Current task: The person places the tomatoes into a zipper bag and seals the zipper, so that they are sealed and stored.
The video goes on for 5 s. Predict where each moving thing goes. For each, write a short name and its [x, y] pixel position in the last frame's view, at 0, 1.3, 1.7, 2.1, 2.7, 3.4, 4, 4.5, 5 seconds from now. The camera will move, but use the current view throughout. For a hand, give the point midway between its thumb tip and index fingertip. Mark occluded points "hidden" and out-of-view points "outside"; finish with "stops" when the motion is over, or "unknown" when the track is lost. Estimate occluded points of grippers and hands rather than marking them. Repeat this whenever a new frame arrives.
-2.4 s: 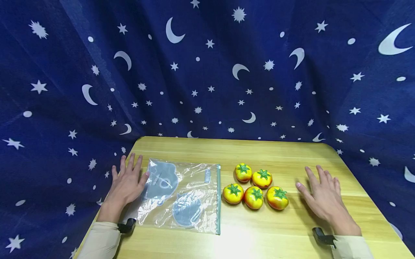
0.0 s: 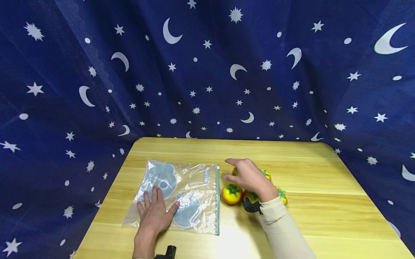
right hand: [229, 171] [225, 182] [219, 182] [218, 184] stops

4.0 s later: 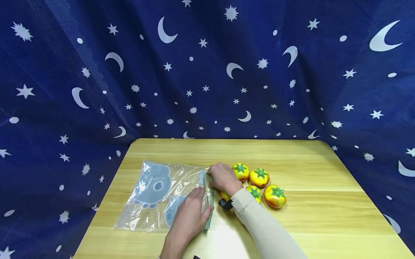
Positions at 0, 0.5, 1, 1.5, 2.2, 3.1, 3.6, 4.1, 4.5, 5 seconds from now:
left hand: [212, 200] [213, 207] [211, 210] [207, 213] [206, 207] [205, 204] unknown
right hand: [215, 185] [215, 186] [214, 185] [214, 185] [212, 183] [235, 185] [266, 189] [289, 198] [288, 200] [284, 198]

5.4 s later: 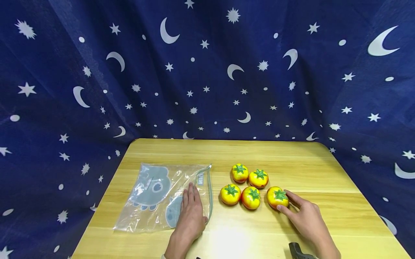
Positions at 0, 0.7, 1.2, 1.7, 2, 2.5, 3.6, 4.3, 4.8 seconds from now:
yellow-red tomato: [278, 198] [285, 196] [276, 190] [257, 185] [244, 185] [222, 186] [201, 192] [200, 192] hidden
right hand: [287, 200] [296, 200] [285, 193] [266, 187] [252, 186] [229, 187] [205, 193] [201, 194] [201, 197]

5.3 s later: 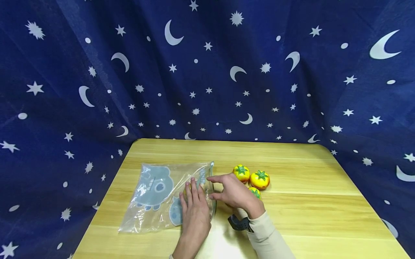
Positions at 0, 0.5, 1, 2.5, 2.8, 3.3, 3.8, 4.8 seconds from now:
yellow-red tomato: [254, 194] [254, 194] [254, 194] [253, 199] [254, 199] [254, 199] [258, 199] [269, 198]
right hand: [212, 190] [230, 188] [247, 190] [262, 200] [261, 199] [262, 200] [267, 201] [278, 199]

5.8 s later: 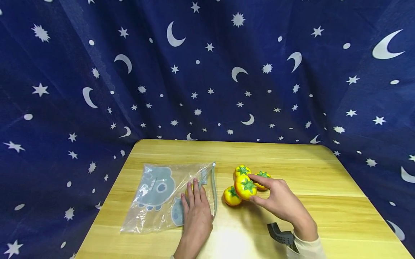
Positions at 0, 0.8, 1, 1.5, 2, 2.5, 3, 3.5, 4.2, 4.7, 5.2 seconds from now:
yellow-red tomato: [246, 187] [223, 188] [217, 189] [214, 189] [213, 189] [209, 191] [207, 193] stops
right hand: [254, 188] [230, 188] [225, 189] [220, 190] [219, 190] [215, 192] [213, 195] [207, 198] [213, 195] [231, 193] [249, 193]

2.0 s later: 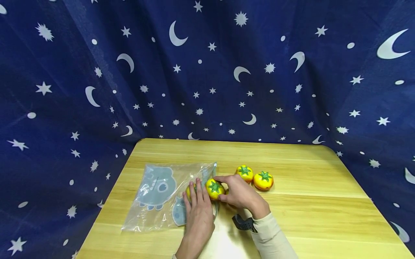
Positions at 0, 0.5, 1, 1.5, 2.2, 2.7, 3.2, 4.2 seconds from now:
yellow-red tomato: [215, 189] [211, 191] [209, 192] stops
right hand: [220, 190] [216, 192] [214, 194] [208, 198] [215, 195] [232, 193] [251, 193] [250, 195]

